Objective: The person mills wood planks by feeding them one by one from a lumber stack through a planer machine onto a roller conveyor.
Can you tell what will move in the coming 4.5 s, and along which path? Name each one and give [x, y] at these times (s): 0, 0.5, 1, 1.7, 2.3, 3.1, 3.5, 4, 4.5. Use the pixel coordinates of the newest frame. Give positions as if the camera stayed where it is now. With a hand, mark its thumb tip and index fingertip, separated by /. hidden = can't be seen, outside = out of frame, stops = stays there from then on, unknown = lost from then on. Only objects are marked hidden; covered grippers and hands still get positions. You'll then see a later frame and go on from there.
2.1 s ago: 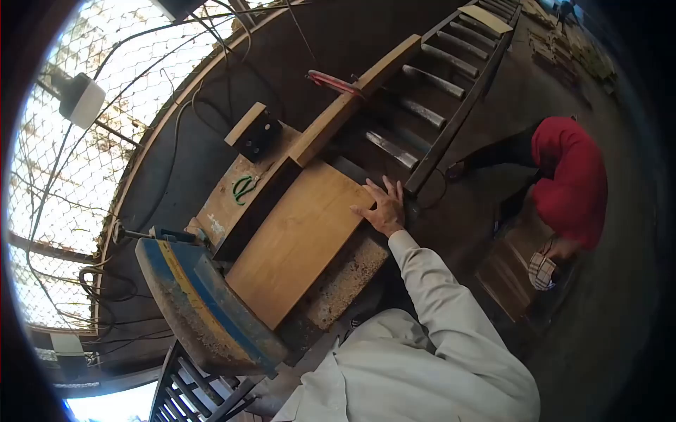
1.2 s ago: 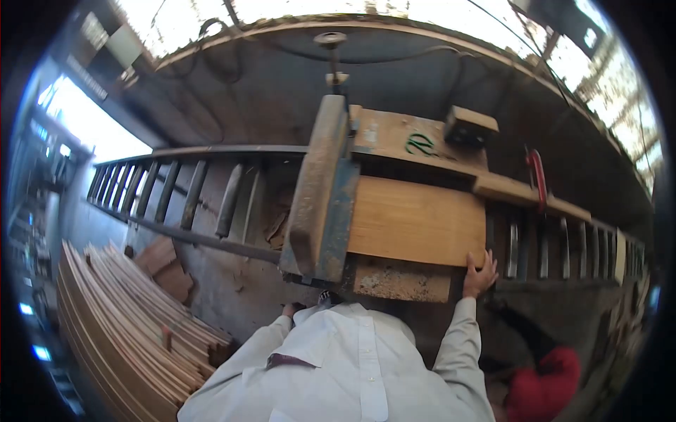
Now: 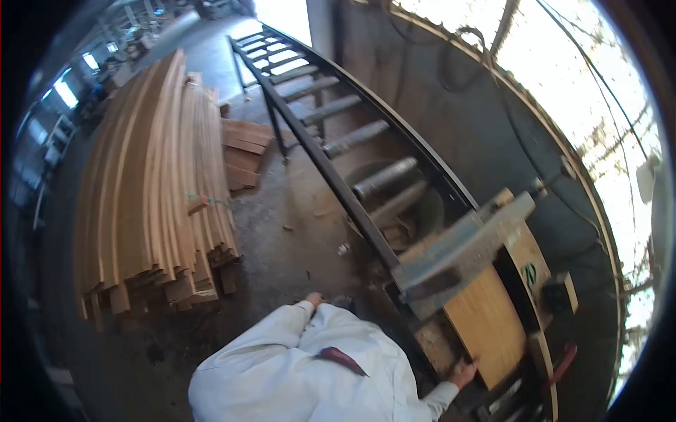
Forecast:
short wide wooden board: [487, 327] [488, 324] [485, 322] [506, 409] hidden hidden hidden hidden hidden
left hand: [328, 303]/[322, 299] [315, 301]/[310, 301] [345, 292]/[342, 293] [316, 332]/[311, 328] [266, 375]/[265, 378] [215, 386]/[219, 389] [177, 365]/[181, 364] [96, 308]/[99, 306] [90, 286]/[92, 289]
right hand: [475, 358]/[479, 354] [480, 357]/[477, 353] [470, 341]/[467, 338] [503, 370]/[500, 358] unknown

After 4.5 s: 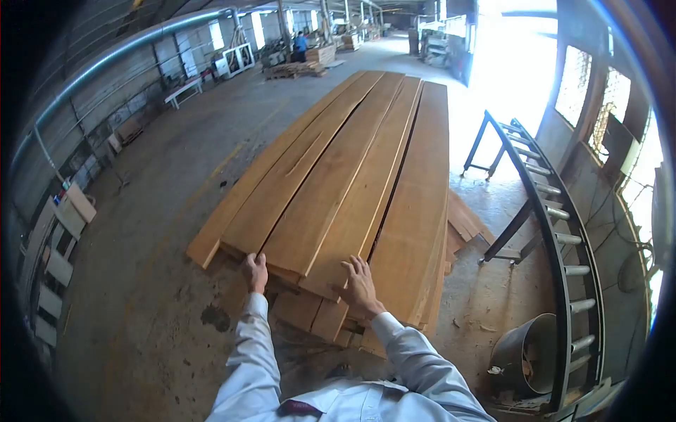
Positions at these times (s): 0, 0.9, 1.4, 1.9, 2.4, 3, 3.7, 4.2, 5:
long wooden plank with a knot: [340, 169] [373, 168] [384, 188] [449, 292] [488, 312] [463, 346] [443, 327] [496, 341] [558, 352]
thin splintered wood strip: hidden hidden hidden hidden hidden [456, 307] [446, 256] [502, 319] [556, 390]
left hand: [261, 254]/[255, 254] [315, 271]/[308, 268] [333, 309]/[320, 307] outside [456, 386]/[463, 379] [467, 378]/[468, 373] [460, 380]/[462, 373] unknown
right hand: [333, 285]/[345, 262] [361, 260]/[361, 268] [378, 300]/[380, 302] outside unknown

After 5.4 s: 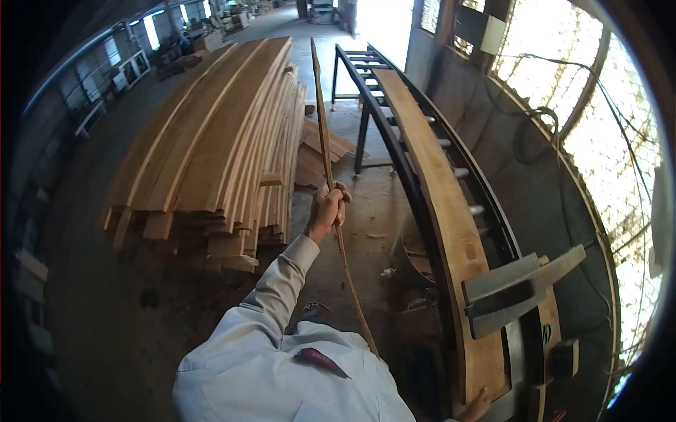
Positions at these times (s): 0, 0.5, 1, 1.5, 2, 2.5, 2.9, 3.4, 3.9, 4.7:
long wooden plank with a knot: [448, 216] [408, 183] stops
thin splintered wood strip: [334, 206] [290, 126] [316, 119] [221, 243] [131, 288] [148, 311] [157, 320] [165, 325] [172, 310] [233, 261]
left hand: [340, 194]/[345, 189] [306, 161]/[317, 171] [258, 254]/[264, 267] [180, 308]/[177, 310] [96, 322]/[102, 315] [100, 311]/[101, 307] [97, 321]/[104, 320] [88, 330]/[95, 325] [102, 303]/[108, 297] [205, 294]/[209, 297]
right hand: [489, 390]/[483, 394] [474, 272]/[482, 256] [371, 129]/[366, 54] [319, 127]/[314, 112] [188, 266]/[187, 260] [193, 311]/[196, 303] [206, 314]/[209, 309] [236, 315]/[244, 310] [237, 307]/[250, 307] [225, 214]/[220, 220]

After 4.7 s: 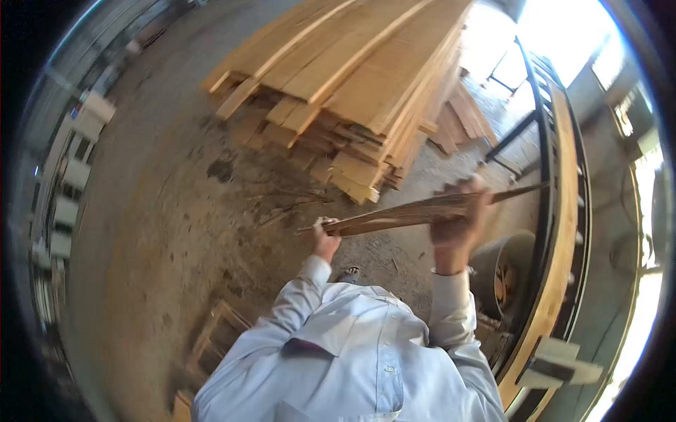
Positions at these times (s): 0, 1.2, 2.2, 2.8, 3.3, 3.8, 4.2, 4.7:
long wooden plank with a knot: [563, 243] [563, 243] [563, 243] [563, 243] [563, 243] [561, 291] [564, 302] [577, 296]
thin splintered wood strip: [407, 215] [374, 203] [327, 222] hidden hidden hidden hidden hidden
left hand: [324, 216]/[328, 221] [300, 206]/[311, 199] [291, 216]/[291, 207] [377, 255]/[374, 257] [505, 291]/[502, 287] [556, 280]/[561, 262] [560, 288]/[565, 269] [566, 290]/[573, 274]
right hand: [476, 188]/[462, 186] [449, 197]/[436, 189] [405, 296]/[404, 299] [421, 368]/[419, 364] outside outside outside outside

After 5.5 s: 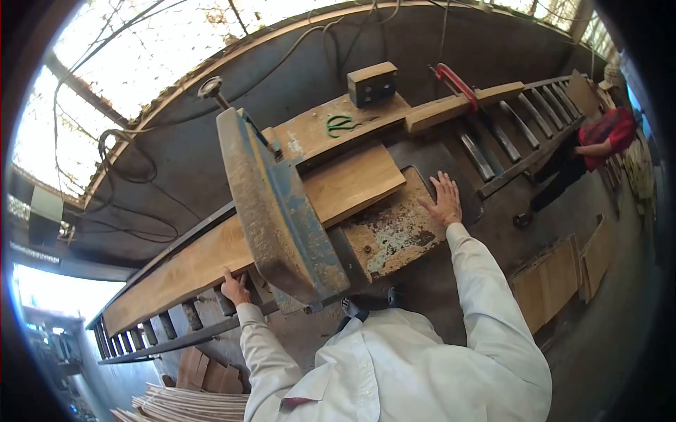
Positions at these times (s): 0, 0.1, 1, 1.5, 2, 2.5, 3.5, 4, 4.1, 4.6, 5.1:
long wooden plank with a knot: [224, 251] [230, 247] [237, 241] [245, 239] [241, 240] [238, 243] [202, 262] [197, 265] [204, 263] [227, 250] [233, 243]
short cut wooden board: hidden hidden hidden hidden hidden hidden [464, 155] [492, 141] stops
left hand: [224, 268]/[232, 270] [233, 264]/[241, 268] [221, 275]/[230, 275] [219, 274]/[230, 277] [218, 274]/[229, 278] [217, 275]/[229, 279] [217, 274]/[226, 277] [241, 272]/[230, 270] [250, 267]/[242, 265] [211, 282]/[212, 277] [246, 266]/[249, 265]
right hand: [420, 200]/[434, 176] [420, 199]/[435, 175] [425, 195]/[437, 177] [425, 193]/[436, 176] [424, 191]/[435, 178] [373, 192]/[371, 195] [484, 162]/[484, 161] [433, 202]/[445, 183] [430, 198]/[442, 179] [427, 193]/[440, 174] [426, 192]/[440, 174]

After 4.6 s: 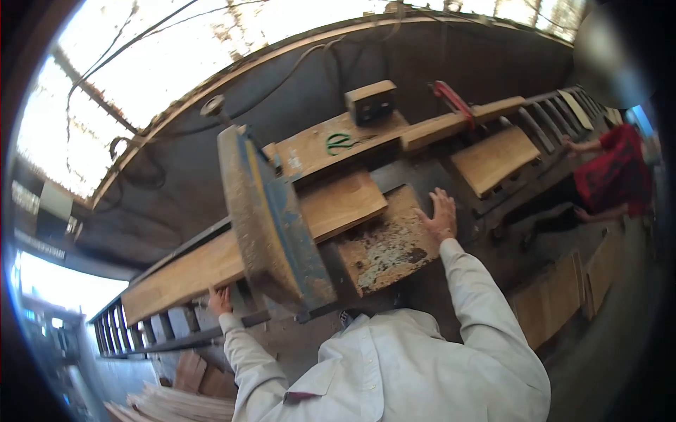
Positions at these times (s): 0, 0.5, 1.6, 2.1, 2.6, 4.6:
long wooden plank with a knot: [227, 258] [233, 252] [236, 252] [219, 260] [218, 262] [200, 271]
left hand: [210, 287]/[212, 283] [243, 275]/[246, 274] [215, 278]/[225, 282] [217, 280]/[229, 285] [219, 279]/[229, 286] [249, 270]/[245, 273]
right hand: [419, 211]/[433, 192] [418, 210]/[434, 192] [419, 208]/[430, 194] [418, 207]/[428, 193] [415, 207]/[417, 197] [431, 212]/[438, 199]

